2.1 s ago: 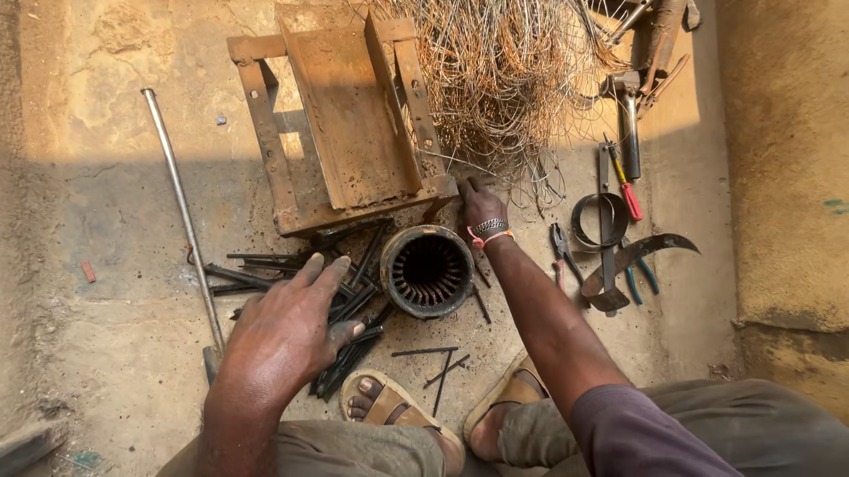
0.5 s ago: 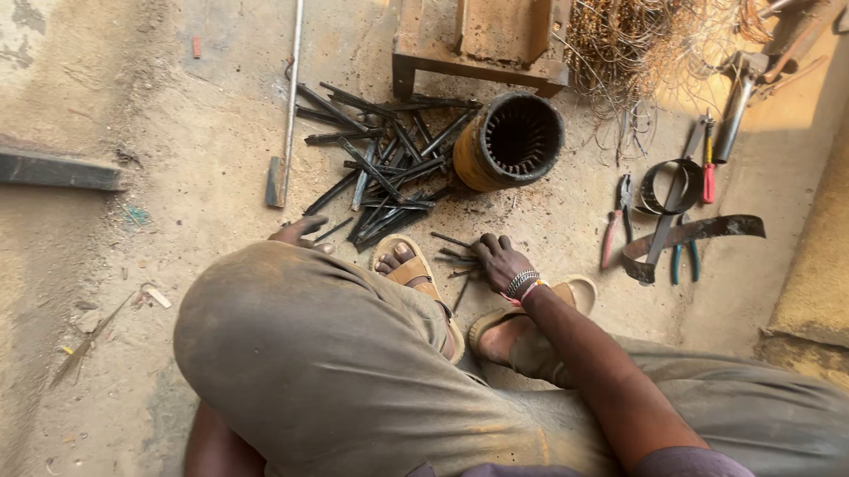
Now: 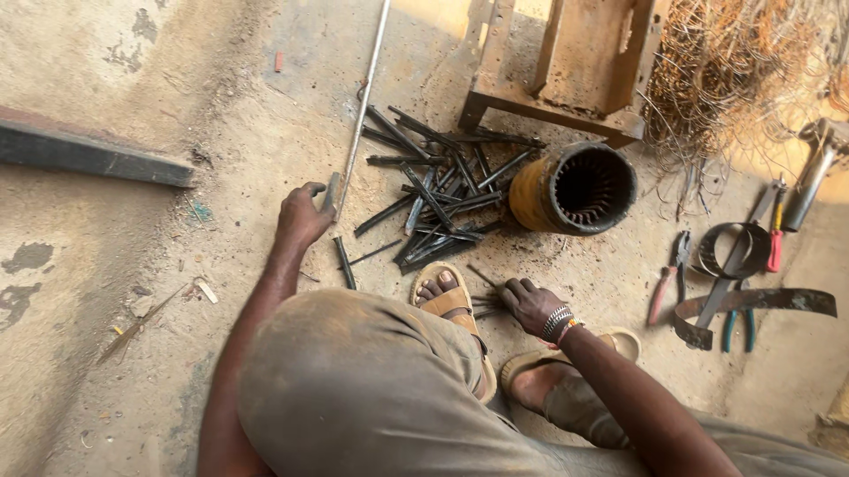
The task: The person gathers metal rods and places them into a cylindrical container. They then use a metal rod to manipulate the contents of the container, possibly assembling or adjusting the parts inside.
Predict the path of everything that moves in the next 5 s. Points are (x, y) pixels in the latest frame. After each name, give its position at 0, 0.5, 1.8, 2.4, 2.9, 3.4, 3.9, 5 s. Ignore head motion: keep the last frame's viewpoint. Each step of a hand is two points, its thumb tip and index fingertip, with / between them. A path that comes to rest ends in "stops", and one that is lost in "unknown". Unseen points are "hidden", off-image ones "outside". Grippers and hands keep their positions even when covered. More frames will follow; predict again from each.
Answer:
large bundle of black rods: (435, 192) (435, 192) (434, 174) (441, 173) (438, 191) (426, 202) (476, 167) (471, 182)
left hand: (340, 198)/(326, 182) (357, 182)/(343, 153) (366, 165)/(365, 149) (425, 119)/(424, 100) (402, 140)/(445, 119) (401, 154)/(408, 150) (359, 189)/(352, 179) (416, 175)/(398, 154)
right hand: (513, 307)/(502, 289) (508, 284)/(503, 271) (477, 168)/(483, 146) (447, 251)/(461, 171) (473, 242)/(467, 178) (478, 213)/(468, 191) (484, 207)/(500, 177) (480, 226)/(498, 190)

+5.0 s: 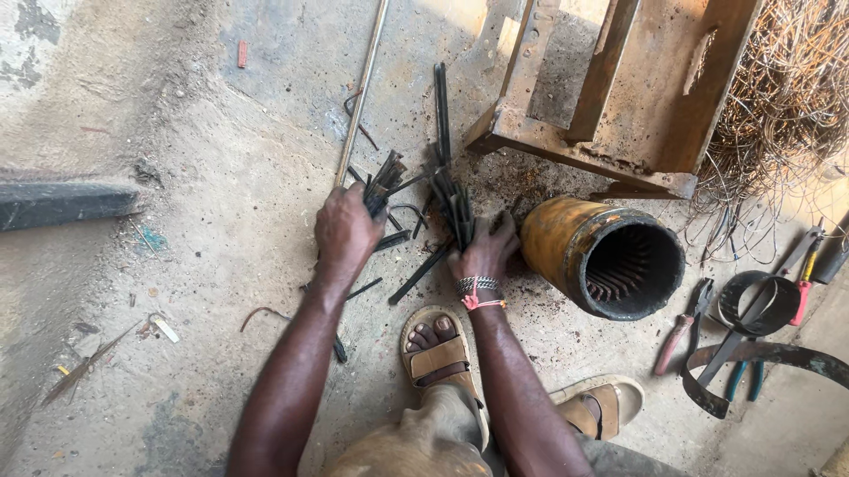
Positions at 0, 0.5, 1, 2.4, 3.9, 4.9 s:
large bundle of black rods: (451, 212) (444, 215) (456, 201) (476, 241) (423, 109) (373, 143)
left hand: (385, 207)/(364, 181) (378, 204)/(369, 185) (418, 215)/(392, 183) (357, 287)/(343, 262) (311, 341)/(286, 324) (357, 287)/(344, 281)
right hand: (459, 259)/(482, 220) (467, 251)/(475, 217) (476, 243)/(496, 217) (457, 251)/(475, 227) (426, 141)/(441, 106) (390, 172)/(401, 146)

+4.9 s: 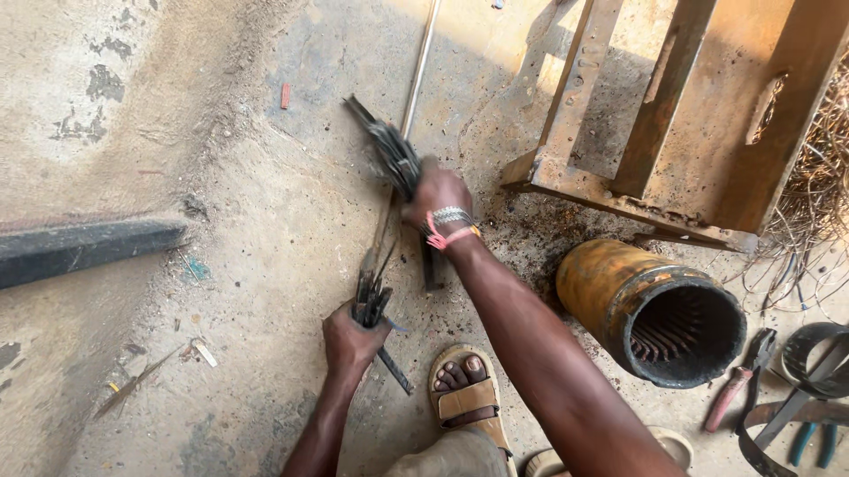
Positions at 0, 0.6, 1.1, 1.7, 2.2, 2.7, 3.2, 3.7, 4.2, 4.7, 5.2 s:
yellow cylindrical motor stator: (650, 313) (650, 313) (650, 313) (650, 313) (650, 313) (650, 313) (650, 313) (650, 313) (650, 313) (645, 331) (592, 334)
large bundle of black rods: (402, 179) (478, 310) (502, 309) (535, 314) outside outside outside hidden hidden hidden hidden
left hand: (383, 321)/(370, 313) (467, 315)/(469, 295) (459, 313)/(441, 220) (428, 198)/(421, 178) outside outside unknown
right hand: (418, 209)/(429, 182) (466, 331)/(466, 307) (489, 316)/(493, 289) (522, 319)/(527, 284) outside outside unknown

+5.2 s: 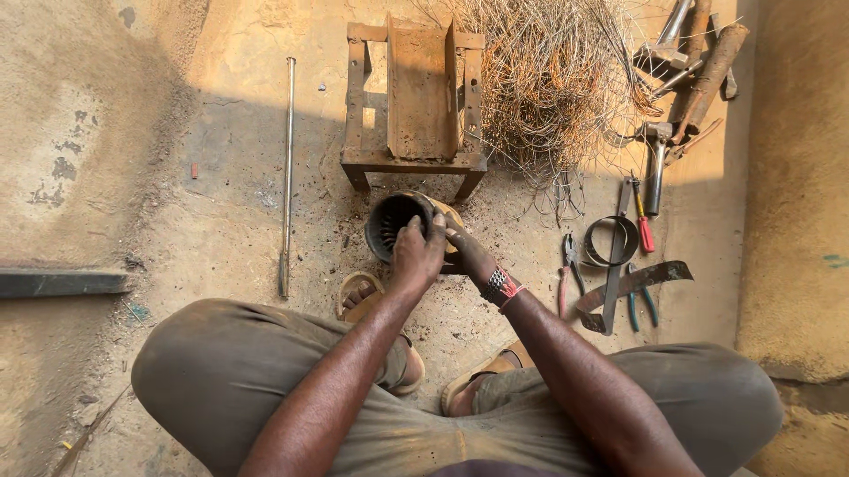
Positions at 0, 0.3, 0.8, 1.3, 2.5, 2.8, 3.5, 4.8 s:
yellow cylindrical motor stator: (411, 229) (383, 236) (362, 227) stops
left hand: (440, 218)/(414, 219) (348, 201)/(342, 228) (337, 189)/(299, 198) (338, 193)/(287, 192) (343, 196)/(301, 197) stops
right hand: (450, 227)/(440, 209) (468, 235)/(459, 225) (421, 227)/(426, 199) (432, 224)/(438, 207) (412, 208)/(408, 203) (412, 201)/(403, 198) (407, 202)/(402, 197) (409, 197)/(415, 192)

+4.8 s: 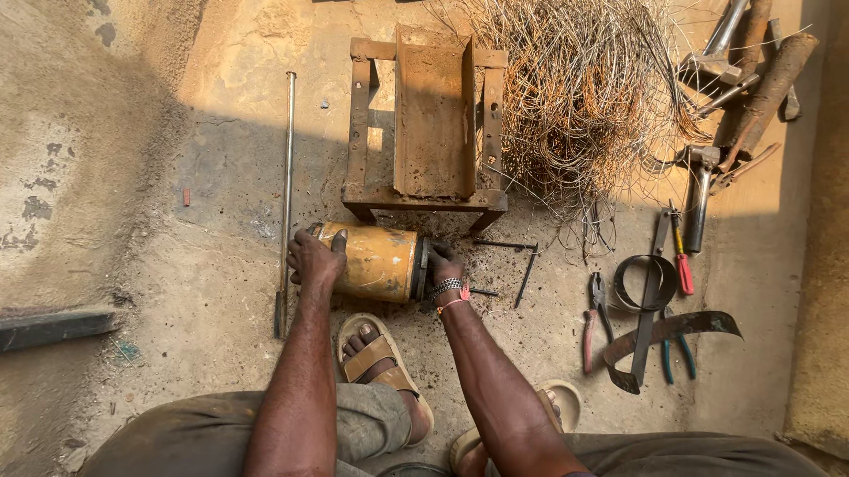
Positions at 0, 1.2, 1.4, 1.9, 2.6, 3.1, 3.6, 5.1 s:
small bunch of thin black rods: (511, 268) (511, 268) (511, 268) (481, 268) (472, 308) (445, 315) (432, 316) hidden
left hand: (349, 231)/(300, 229) (349, 230)/(299, 228) (348, 231)/(298, 229) (349, 230)/(300, 230) (351, 231)/(305, 232) (352, 230)/(306, 231) (351, 231)/(307, 231) (352, 240)/(308, 245)
right hand: (420, 232)/(427, 224) (426, 289)/(411, 258) (456, 265)/(455, 239) (465, 269)/(489, 233) (450, 306)/(444, 290) (446, 314)/(478, 281) (458, 307)/(462, 300) (581, 370)/(576, 308)

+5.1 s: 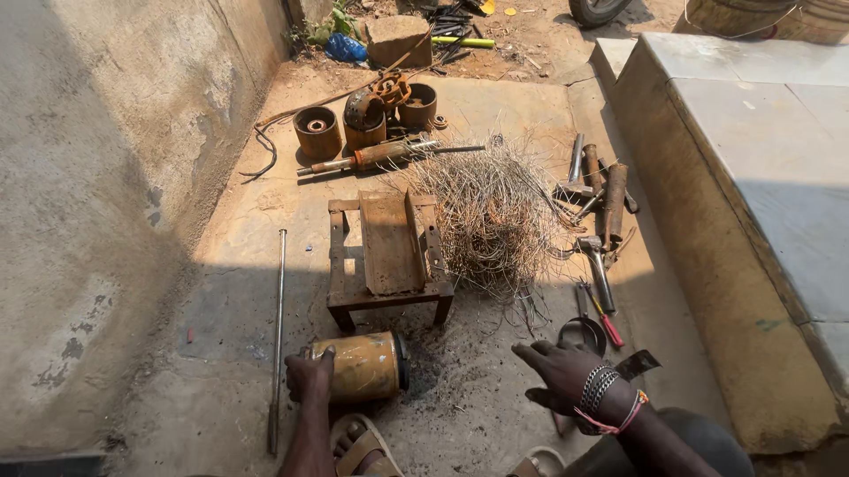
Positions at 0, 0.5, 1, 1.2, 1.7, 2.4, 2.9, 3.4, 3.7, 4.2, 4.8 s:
yellow cylindrical motor stator: (358, 367) (388, 361) (431, 354) (410, 354) (408, 359) (404, 364) stops
curved rusty metal strip: (634, 366) (634, 366) (634, 366) (634, 366) (634, 366) (634, 366) (634, 366) (634, 366) (634, 366) (615, 374) (595, 292)
teal-handled pliers: (627, 399) (627, 399) (627, 399) (627, 399) (627, 399) (627, 399) (627, 399) (627, 399) (629, 396) (623, 400) (589, 293)
left hand: (336, 346)/(298, 359) (389, 345)/(368, 342) (455, 354)/(436, 358) (386, 319)/(367, 313) (389, 318)/(384, 322) (365, 318)/(372, 329) (373, 320)/(375, 330) (411, 336)/(401, 325) (406, 337)/(395, 326) (397, 344)/(384, 332) (403, 339)/(389, 326)
right hand: (531, 399)/(515, 351) (495, 391)/(475, 348) (513, 388)/(498, 341) (524, 394)/(505, 345) (540, 405)/(521, 355) (562, 371)/(560, 355) (563, 340)/(552, 333) (712, 333)/(705, 324) (621, 414)/(625, 411) (632, 384)/(646, 384) (579, 345)/(583, 314)

